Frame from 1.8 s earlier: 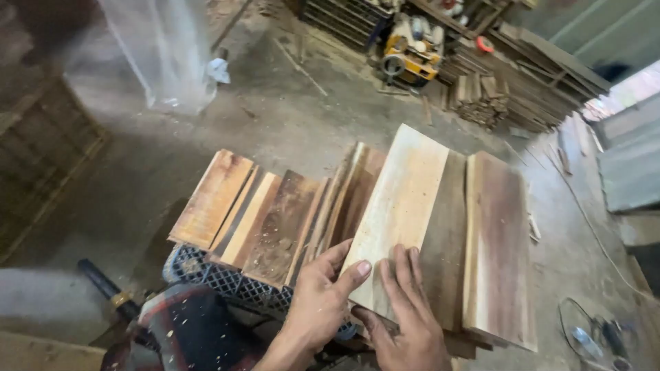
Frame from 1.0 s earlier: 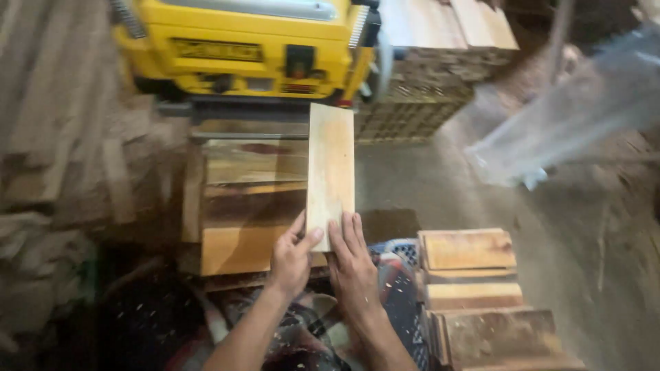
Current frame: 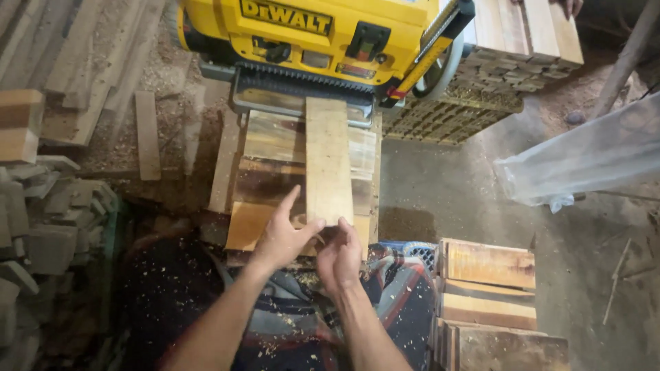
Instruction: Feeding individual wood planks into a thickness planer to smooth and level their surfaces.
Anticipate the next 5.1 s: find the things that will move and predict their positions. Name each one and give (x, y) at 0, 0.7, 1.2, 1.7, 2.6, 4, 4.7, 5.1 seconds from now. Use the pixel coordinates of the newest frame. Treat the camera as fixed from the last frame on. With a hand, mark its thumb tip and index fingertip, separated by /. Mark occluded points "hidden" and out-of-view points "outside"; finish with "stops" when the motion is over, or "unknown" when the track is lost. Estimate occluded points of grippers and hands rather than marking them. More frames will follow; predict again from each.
pale cream wood plank: (329, 161) (319, 140) (322, 106) (326, 104) (327, 93) hidden hidden hidden
left hand: (324, 227)/(304, 184) (306, 208)/(298, 172) (305, 147)/(302, 124) (317, 130)/(301, 106) (319, 106)/(304, 106) (325, 129)/(312, 87) (324, 147)/(304, 111) (322, 146)/(304, 111)
right hand: (343, 212)/(333, 217) (316, 204)/(330, 187) (321, 145)/(335, 131) (328, 139)/(346, 119) (333, 113)/(358, 111) (333, 117)/(344, 94) (333, 136)/(345, 114) (333, 132)/(346, 112)

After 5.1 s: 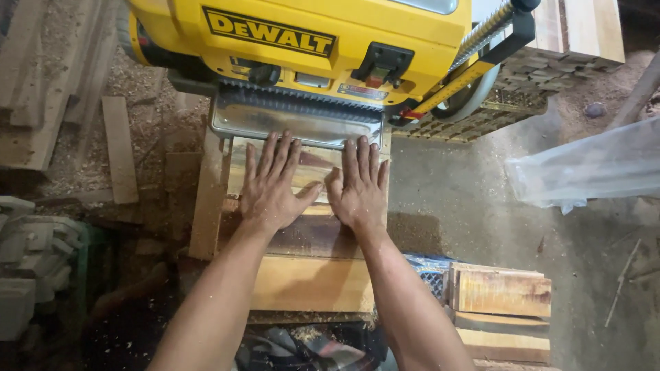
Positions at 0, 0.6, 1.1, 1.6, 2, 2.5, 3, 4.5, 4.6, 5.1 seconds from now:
orange wood plank with dark knot: (503, 294) (503, 294) (503, 294) (503, 294) (503, 294) (508, 295) (516, 309) (311, 208) (314, 205) (322, 151)
left hand: (321, 186)/(298, 140) (321, 185)/(298, 141) (319, 182)/(302, 140) (319, 186)/(302, 145) (350, 190)/(316, 153) (464, 304)/(465, 271) (487, 311)/(488, 303) (296, 296)/(284, 260) (296, 289)/(285, 257) (298, 203)/(293, 183)
right hand: (334, 171)/(349, 142) (335, 172)/(350, 141) (335, 171)/(351, 139) (337, 178)/(352, 145) (435, 258)/(443, 244) (455, 316)/(464, 309) (474, 323)/(467, 326) (319, 301)/(344, 262) (323, 292)/(346, 257) (329, 207)/(341, 186)

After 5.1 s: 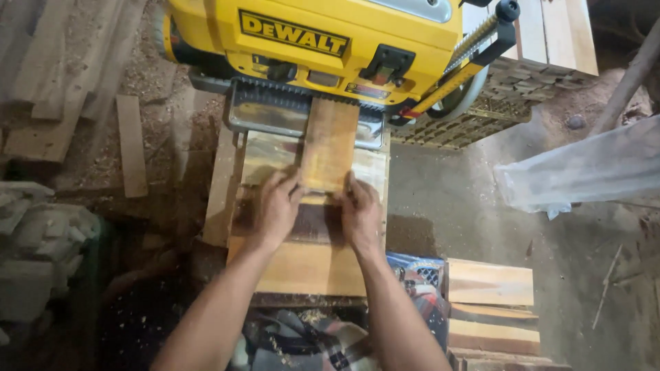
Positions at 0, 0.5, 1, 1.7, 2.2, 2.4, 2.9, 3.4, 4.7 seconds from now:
orange wood plank with dark knot: (329, 145) (333, 126) (341, 119) (343, 107) hidden hidden hidden hidden hidden
left hand: (307, 193)/(303, 174) (317, 157)/(304, 142) (320, 140)/(307, 133) (323, 139)/(304, 127) (328, 159)/(309, 126) (327, 165)/(308, 127) (334, 169)/(308, 125) stops
right hand: (334, 198)/(346, 178) (343, 158)/(352, 139) (352, 152)/(363, 134) (350, 147)/(365, 118) (338, 157)/(349, 139) (335, 160)/(355, 132) (329, 166)/(350, 132) (332, 167)/(354, 133) (328, 160)/(356, 125)

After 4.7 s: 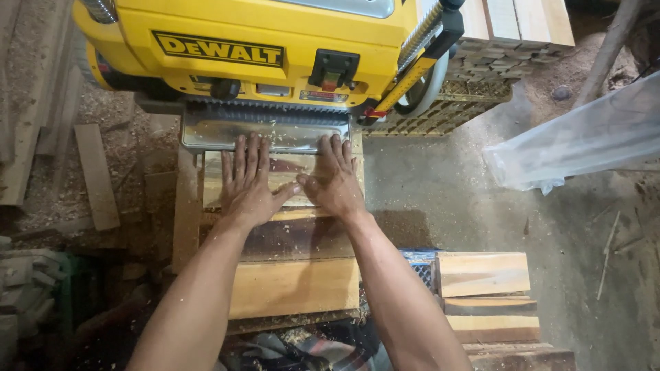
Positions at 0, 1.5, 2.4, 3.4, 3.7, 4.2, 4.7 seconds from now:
light striped wood plank: (484, 274) (516, 284) (572, 315) (314, 240) (297, 232) (300, 176) (296, 147)
left hand: (300, 184)/(265, 140) (451, 284)/(448, 263) (503, 312)/(493, 303) (295, 272)/(307, 251) (302, 297)/(270, 238) (294, 227)/(279, 187) (298, 192)/(263, 147)
right hand: (290, 176)/(318, 134) (458, 307)/(470, 303) (506, 326)/(508, 317) (317, 297)/(316, 274) (313, 291)/(307, 265) (313, 223)/(314, 199) (310, 197)/(338, 149)

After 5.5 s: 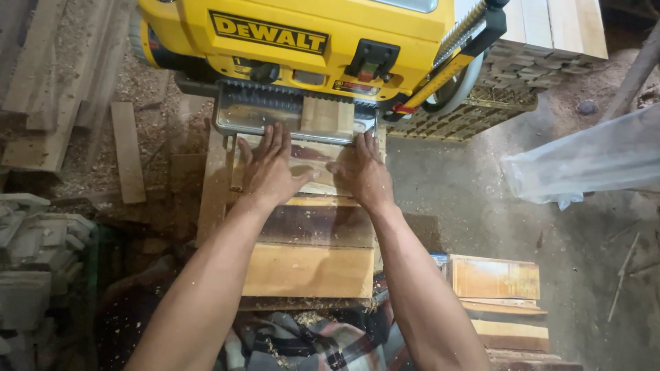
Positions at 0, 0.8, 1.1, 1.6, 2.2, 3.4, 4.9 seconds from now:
left hand: (319, 170)/(288, 131) (317, 172)/(288, 131) (317, 172)/(289, 132) (317, 170)/(290, 127) (316, 172)/(292, 128) (319, 165)/(290, 127) (248, 160)/(225, 132)
right hand: (329, 168)/(358, 132) (328, 165)/(357, 134) (330, 166)/(359, 135) (327, 166)/(349, 133) (327, 160)/(349, 134) (327, 164)/(355, 133) (341, 149)/(356, 125)

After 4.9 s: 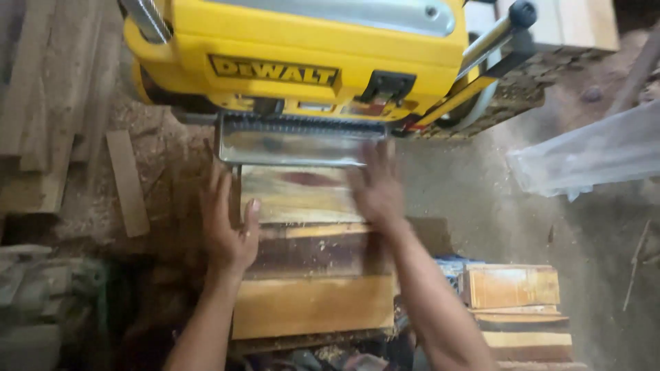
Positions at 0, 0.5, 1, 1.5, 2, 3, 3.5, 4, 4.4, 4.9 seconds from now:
orange wood plank with grey patch: (513, 288) (513, 288) (513, 288) (513, 288) (524, 288) (512, 270) (344, 224) (336, 220) (337, 173) (337, 157)
left hand: (256, 200)/(230, 173) (313, 188)/(290, 159) (355, 213)/(313, 185) (470, 280)/(465, 272) (484, 297)/(483, 266) (489, 311)/(472, 276) (334, 290)/(308, 259) (338, 309)/(310, 258) (333, 226)/(315, 195) (332, 205)/(308, 173)
right hand: (350, 173)/(364, 146) (250, 240)/(263, 219) (410, 232)/(414, 243) (468, 293)/(475, 286) (487, 309)/(490, 302) (504, 313)/(507, 295) (354, 285)/(360, 254) (344, 303)/(366, 257) (348, 223)/(358, 194) (340, 204)/(372, 163)

